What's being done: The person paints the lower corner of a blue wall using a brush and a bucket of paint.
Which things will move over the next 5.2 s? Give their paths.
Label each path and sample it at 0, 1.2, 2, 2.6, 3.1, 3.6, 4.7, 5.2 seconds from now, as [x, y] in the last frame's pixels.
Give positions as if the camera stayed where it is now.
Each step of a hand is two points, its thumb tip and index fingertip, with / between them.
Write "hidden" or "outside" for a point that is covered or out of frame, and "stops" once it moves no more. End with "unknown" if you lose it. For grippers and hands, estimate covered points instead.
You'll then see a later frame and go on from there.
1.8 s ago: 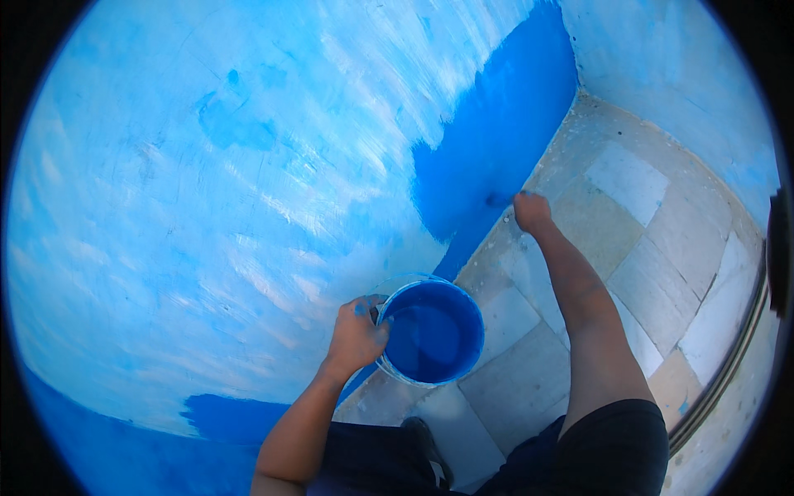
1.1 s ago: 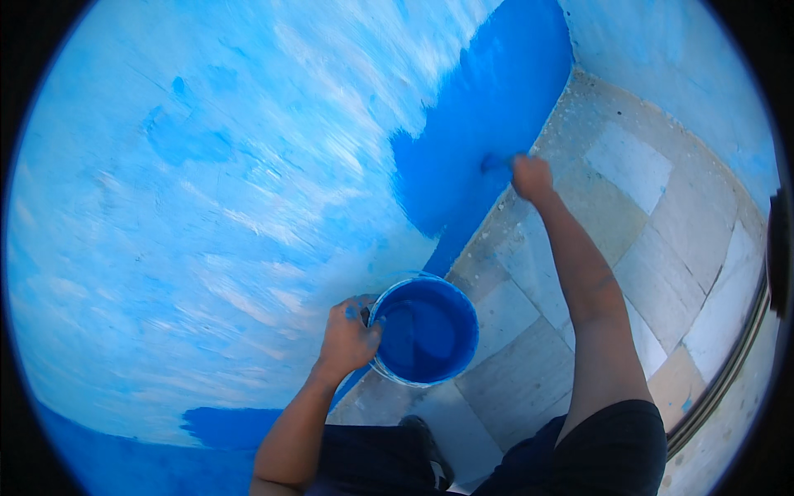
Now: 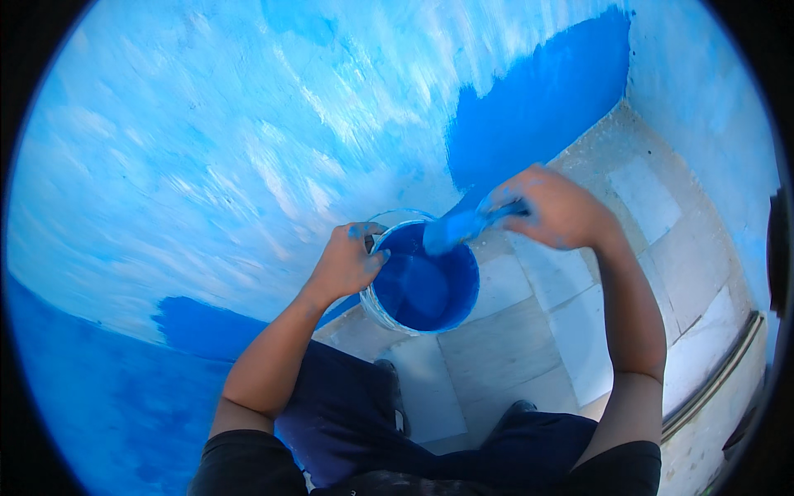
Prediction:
white bucket of blue paint: [422, 277] [350, 298] [328, 318] [365, 327] [352, 328] [358, 334] [337, 345] [329, 347]
blue paintbrush: [471, 223] hidden [394, 218] [496, 216] [466, 226] [441, 254] [443, 243] [448, 241]
left hand: [386, 253]/[386, 236] [303, 281]/[301, 263] [305, 305]/[305, 289] [337, 314]/[338, 298] [320, 320]/[320, 302] [329, 320]/[332, 305] [308, 335]/[311, 319] [301, 340]/[304, 324]
right hand: [506, 219]/[496, 207] [354, 303]/[351, 301] [412, 221]/[432, 228] [495, 229]/[500, 231] [475, 243]/[477, 233] [455, 256]/[457, 246] [444, 255]/[452, 254] [446, 252]/[451, 249]

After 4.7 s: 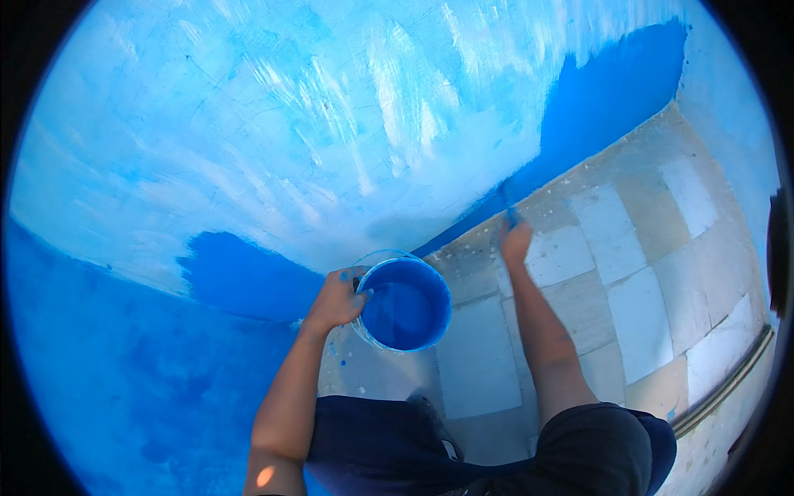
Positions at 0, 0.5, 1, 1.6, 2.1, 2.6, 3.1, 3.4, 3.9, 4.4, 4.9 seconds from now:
white bucket of blue paint: [403, 304] [392, 307] [400, 307] [393, 304] [408, 309] [411, 301] [398, 296] [394, 299] [383, 305] [384, 301] [388, 309]
blue paintbrush: [509, 207] [515, 205] [452, 262] [403, 300] [397, 296] [410, 284] [415, 272] [412, 281] [398, 279] [385, 137] [454, 216]
left hand: [371, 291]/[374, 273] [361, 298]/[364, 280] [366, 293]/[366, 275] [364, 290]/[368, 273] [372, 290]/[379, 268] [372, 282]/[382, 259] [362, 282]/[373, 259] [358, 286]/[364, 265] [347, 299]/[357, 280] [345, 295]/[355, 278] [353, 299]/[360, 286]
right hand: [510, 219]/[516, 219] [513, 217]/[517, 214] [459, 270]/[462, 264] [427, 299]/[424, 298] [403, 305]/[401, 306] [410, 317]/[409, 317] [436, 278]/[431, 273] [435, 288]/[429, 285] [420, 286]/[420, 288] [404, 180]/[402, 173] [466, 243]/[468, 232]

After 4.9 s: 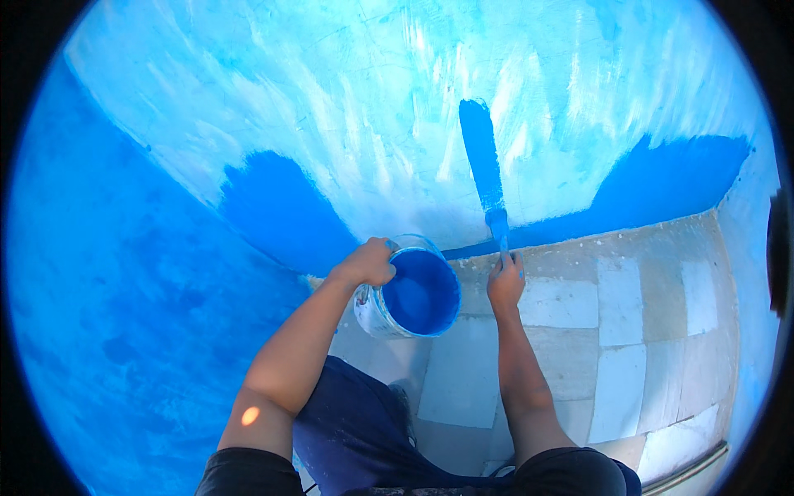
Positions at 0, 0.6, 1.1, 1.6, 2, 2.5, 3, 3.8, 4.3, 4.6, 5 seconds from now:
white bucket of blue paint: [413, 293] [418, 294] [419, 293] [429, 297] [421, 297] [434, 295] [428, 293] [403, 294] [405, 290] [399, 291] [369, 298]
blue paintbrush: [500, 233] [506, 117] [499, 223] [583, 177] [506, 241] [569, 217] [589, 225] [472, 257] [404, 286] [423, 275] [399, 271]
left hand: [385, 271]/[395, 262] [384, 270]/[398, 259] [390, 271]/[404, 258] [394, 274]/[411, 261] [390, 270]/[406, 257] [401, 270]/[419, 254] [399, 270]/[413, 253] [376, 270]/[393, 262] [375, 268]/[395, 253] [365, 270]/[384, 253] [330, 289]/[338, 271]
right hand: [501, 261]/[506, 252] [519, 161]/[520, 144] [509, 252]/[507, 228] [577, 198]/[574, 199] [513, 248]/[517, 245] [568, 226]/[571, 227] [589, 232]/[592, 231] [487, 270]/[487, 261] [420, 294]/[420, 294] [440, 280]/[439, 278] [421, 279]/[413, 278]

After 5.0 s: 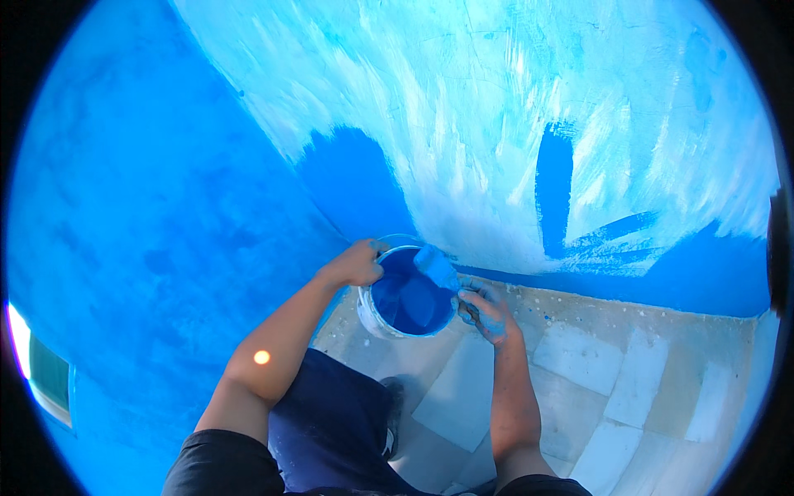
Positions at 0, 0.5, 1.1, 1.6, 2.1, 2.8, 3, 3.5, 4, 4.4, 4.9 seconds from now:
white bucket of blue paint: [409, 291] [369, 298] [372, 297] [372, 296] [378, 298] [379, 294] [376, 290] [361, 283] [369, 287] [356, 279] [358, 280]
blue paintbrush: [445, 275] [478, 221] [567, 253] [499, 280] [491, 289] [479, 275] [473, 262] [468, 242] [555, 185] [439, 248] [428, 197]
left hand: [376, 271]/[389, 258] [335, 279]/[348, 264] [338, 275]/[354, 262] [344, 270]/[359, 255] [344, 276]/[360, 265] [350, 270]/[364, 259] [350, 264]/[364, 252] [335, 264]/[347, 251] [338, 264]/[350, 252] [329, 256]/[331, 248] [331, 257]/[333, 250]
right hand: [462, 290]/[456, 287] [468, 254]/[473, 250] [547, 270]/[551, 267] [501, 292]/[506, 291] [482, 289]/[483, 292] [478, 286]/[480, 287] [481, 273]/[484, 266] [463, 265]/[471, 257] [536, 196]/[545, 192] [442, 261]/[446, 253] [425, 230]/[431, 216]

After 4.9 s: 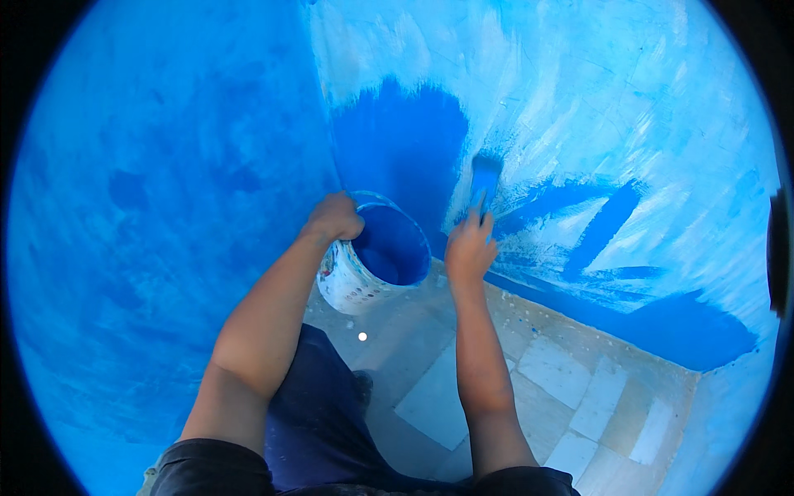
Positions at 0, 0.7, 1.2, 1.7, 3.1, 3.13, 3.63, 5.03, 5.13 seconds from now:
white bucket of blue paint: [375, 253] [412, 269] [449, 286] [522, 305] [572, 323] [572, 324] [587, 335] [575, 320] [572, 322]
blue paintbrush: [483, 188] [664, 267] [574, 267] [661, 286] [639, 323] [640, 323] [594, 341] [637, 303] [651, 296]
left hand: [352, 221]/[351, 212] [389, 238]/[398, 223] [439, 253]/[451, 242] [510, 269]/[521, 252] [567, 280]/[584, 265] [567, 281]/[584, 266] [584, 293]/[602, 276] [569, 281]/[581, 266] [568, 282]/[583, 270]
right hand: [470, 221]/[479, 208] [641, 272]/[647, 268] [580, 284]/[587, 273] [646, 307]/[657, 300] [648, 340]/[649, 325] [647, 341]/[648, 326] [608, 344]/[605, 341] [648, 325]/[639, 314] [653, 325]/[648, 311]

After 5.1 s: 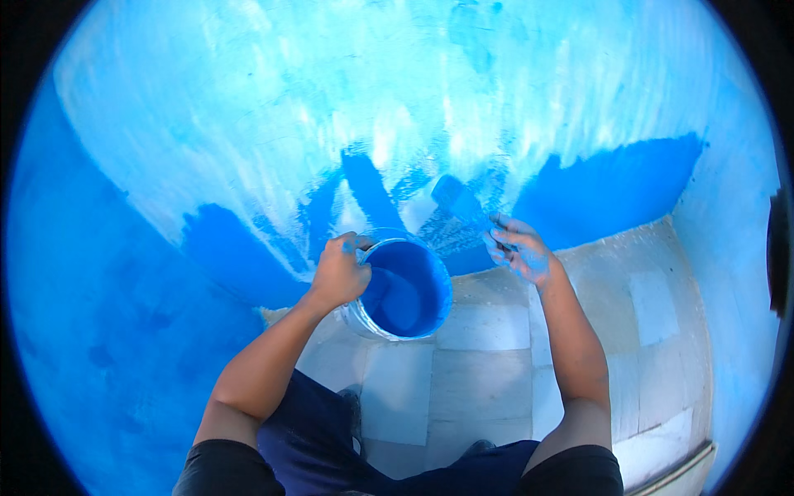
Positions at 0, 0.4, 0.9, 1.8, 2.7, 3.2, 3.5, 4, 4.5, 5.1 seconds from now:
white bucket of blue paint: [398, 290] [433, 306] [458, 316] [470, 315] [465, 313] [444, 308] [438, 299] [442, 293] [446, 301] [450, 293]
blue paintbrush: [470, 211] [541, 189] [533, 188] [530, 240] [555, 175] [508, 246] [533, 199] [511, 256] [509, 253] [495, 278]
left hand: [364, 264]/[375, 245] [412, 282]/[424, 270] [438, 296]/[447, 282] [467, 293]/[471, 280] [449, 291]/[451, 283] [414, 286]/[416, 269] [408, 271]/[413, 253] [416, 267]/[422, 252] [423, 275]/[432, 259] [428, 266]/[438, 250]
right hand: [494, 233]/[485, 225] [542, 211]/[543, 194] [539, 208]/[537, 198] [540, 244]/[541, 242] [554, 202]/[553, 193] [515, 267]/[512, 259] [541, 219]/[539, 210] [523, 267]/[517, 256] [519, 267]/[517, 258] [516, 269]/[508, 258]

